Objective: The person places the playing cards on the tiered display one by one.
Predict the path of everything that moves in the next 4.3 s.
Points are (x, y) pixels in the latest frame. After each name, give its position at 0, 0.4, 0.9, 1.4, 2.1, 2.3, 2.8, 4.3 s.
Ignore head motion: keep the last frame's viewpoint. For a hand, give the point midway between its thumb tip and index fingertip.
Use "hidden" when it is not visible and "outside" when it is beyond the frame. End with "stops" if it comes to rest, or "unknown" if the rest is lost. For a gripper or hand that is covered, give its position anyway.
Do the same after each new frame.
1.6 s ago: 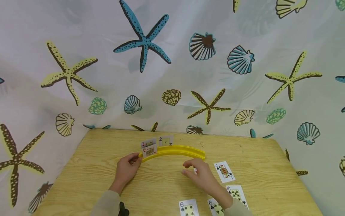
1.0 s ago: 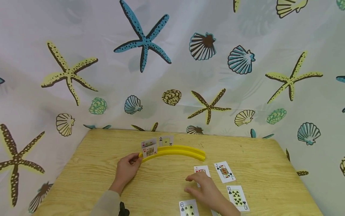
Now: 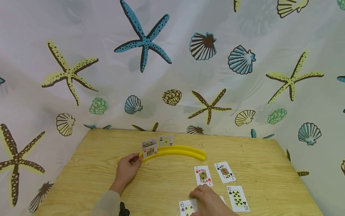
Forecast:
six of spades playing card: (189, 210) (189, 208) (189, 207) (189, 207) (186, 205) (184, 197) (182, 176) (173, 151)
right hand: (179, 196) (178, 196) (178, 196) (178, 195) (176, 184) (175, 178) (175, 164) (167, 144)

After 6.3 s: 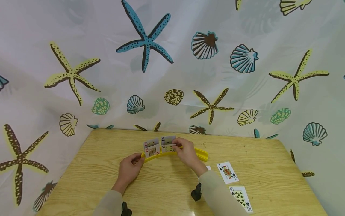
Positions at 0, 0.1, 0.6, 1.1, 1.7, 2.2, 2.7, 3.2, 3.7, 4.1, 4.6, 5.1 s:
jack of hearts playing card: (209, 168) (209, 168) (209, 168) (209, 168) (209, 168) (209, 168) (209, 168) (205, 177) (205, 175) (204, 174) (205, 172) (203, 165)
right hand: (163, 142) (163, 142) (163, 141) (167, 141) (181, 149) (190, 156) (193, 162) (194, 165) (194, 165) (194, 164) (196, 159) (195, 152)

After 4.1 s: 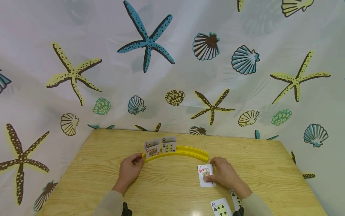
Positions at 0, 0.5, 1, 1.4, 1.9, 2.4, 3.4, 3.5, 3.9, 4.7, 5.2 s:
jack of hearts playing card: (206, 175) (207, 173) (205, 166) (202, 157) (198, 151) (193, 147) (188, 141) stops
right hand: (195, 165) (196, 160) (196, 152) (193, 146) (190, 142) (186, 139) (181, 133) stops

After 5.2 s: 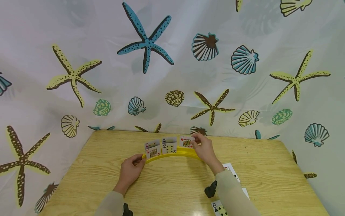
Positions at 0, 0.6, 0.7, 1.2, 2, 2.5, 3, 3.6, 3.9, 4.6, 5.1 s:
jack of clubs playing card: (231, 170) (231, 170) (231, 170) (231, 170) (231, 170) (228, 174) (229, 173) (231, 172) (231, 172) (225, 161) (217, 157)
right hand: (180, 136) (183, 138) (186, 139) (199, 144) (210, 155) (211, 160) (212, 161) (213, 160) (215, 157) (211, 149) (204, 146)

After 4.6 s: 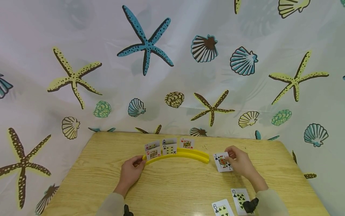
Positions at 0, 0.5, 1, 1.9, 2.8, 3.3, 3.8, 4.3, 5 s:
jack of clubs playing card: (223, 162) (215, 158) (205, 155) (192, 150) (187, 151) stops
right hand: (211, 150) (204, 147) (195, 145) (185, 144) (181, 145) (181, 145) (180, 146) (180, 146) (188, 148)

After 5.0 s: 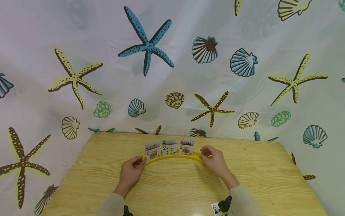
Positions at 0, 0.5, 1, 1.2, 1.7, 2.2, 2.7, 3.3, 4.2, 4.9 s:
right hand: (188, 149) (196, 157) (201, 171) (203, 178) (207, 193) stops

